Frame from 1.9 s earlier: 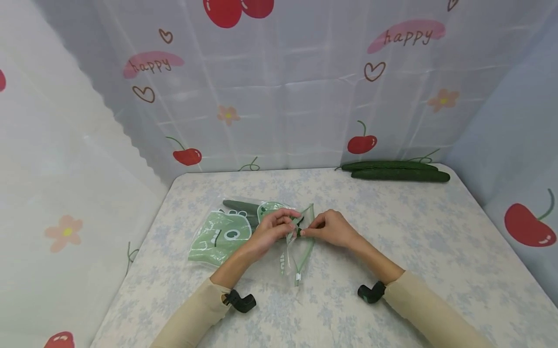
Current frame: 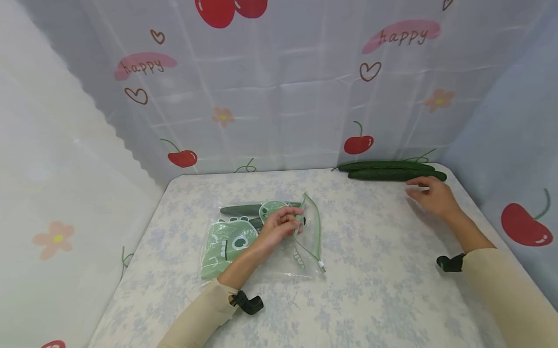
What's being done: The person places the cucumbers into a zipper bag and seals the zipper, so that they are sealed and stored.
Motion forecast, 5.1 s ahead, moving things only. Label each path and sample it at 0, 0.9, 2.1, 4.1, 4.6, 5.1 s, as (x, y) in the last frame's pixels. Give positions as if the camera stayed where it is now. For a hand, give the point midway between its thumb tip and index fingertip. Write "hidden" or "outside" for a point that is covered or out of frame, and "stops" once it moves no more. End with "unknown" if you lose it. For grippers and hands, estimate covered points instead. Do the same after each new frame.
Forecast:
long green cucumber: (397, 175) (398, 176) (399, 186) (364, 219) (361, 226) (335, 229)
right hand: (409, 187) (443, 179) (443, 196) (418, 216) (414, 219) (386, 221)

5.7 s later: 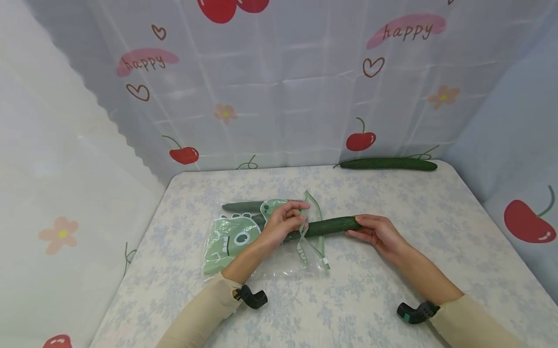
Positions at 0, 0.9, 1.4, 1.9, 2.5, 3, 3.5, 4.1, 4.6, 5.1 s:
long green cucumber: (311, 229) (284, 231) (274, 234) (267, 235) stops
right hand: (356, 220) (328, 217) (320, 221) (313, 227) (319, 228) (338, 217) (386, 197) (433, 170) (431, 169) (428, 180)

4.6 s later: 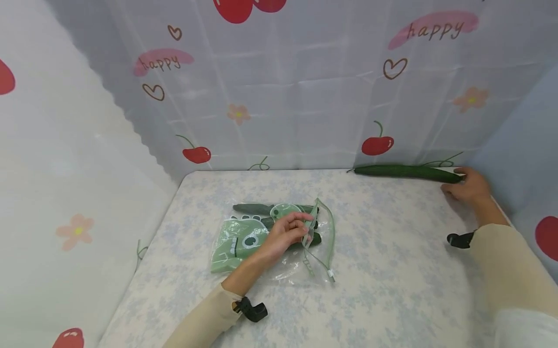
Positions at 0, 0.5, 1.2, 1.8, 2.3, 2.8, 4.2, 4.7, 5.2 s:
long green cucumber with thin stem: (409, 171) (410, 178) (408, 183) (411, 198) (415, 211) (409, 230) (372, 247) (363, 247) (342, 251)
right hand: (454, 177) (451, 188) (453, 197) (468, 203) (480, 221) (477, 236) (427, 240) (419, 239) (398, 243)

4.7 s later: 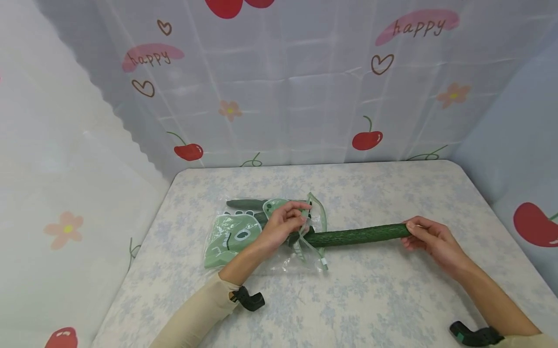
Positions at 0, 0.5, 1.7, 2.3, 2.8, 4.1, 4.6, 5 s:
long green cucumber with thin stem: (353, 237) (333, 241) (283, 244) (278, 245) stops
right hand: (407, 229) (387, 234) (329, 234) (326, 235) (321, 240) (323, 246) (327, 244) (326, 249)

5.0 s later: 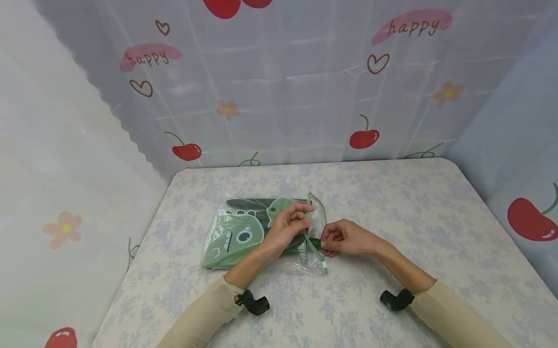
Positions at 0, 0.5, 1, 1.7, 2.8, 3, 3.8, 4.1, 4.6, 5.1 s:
left hand: (314, 215) (317, 218) (329, 226) (315, 232) (305, 271) (304, 269) (310, 263) (317, 258) (319, 260) (321, 266)
right hand: (324, 246) (327, 246) (338, 246) (336, 253) (328, 275) (328, 275) (324, 265) (326, 259) (326, 257) (334, 248)

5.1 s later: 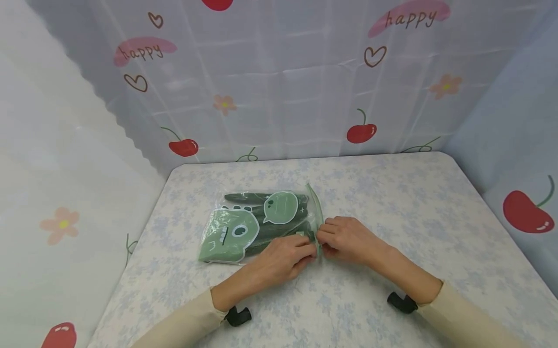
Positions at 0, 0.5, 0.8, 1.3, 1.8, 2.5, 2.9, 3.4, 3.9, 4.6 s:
right hand: (330, 243) (331, 233) (331, 226) (328, 220) (328, 219) (328, 229) (325, 228) (325, 235) (325, 236) (325, 229)

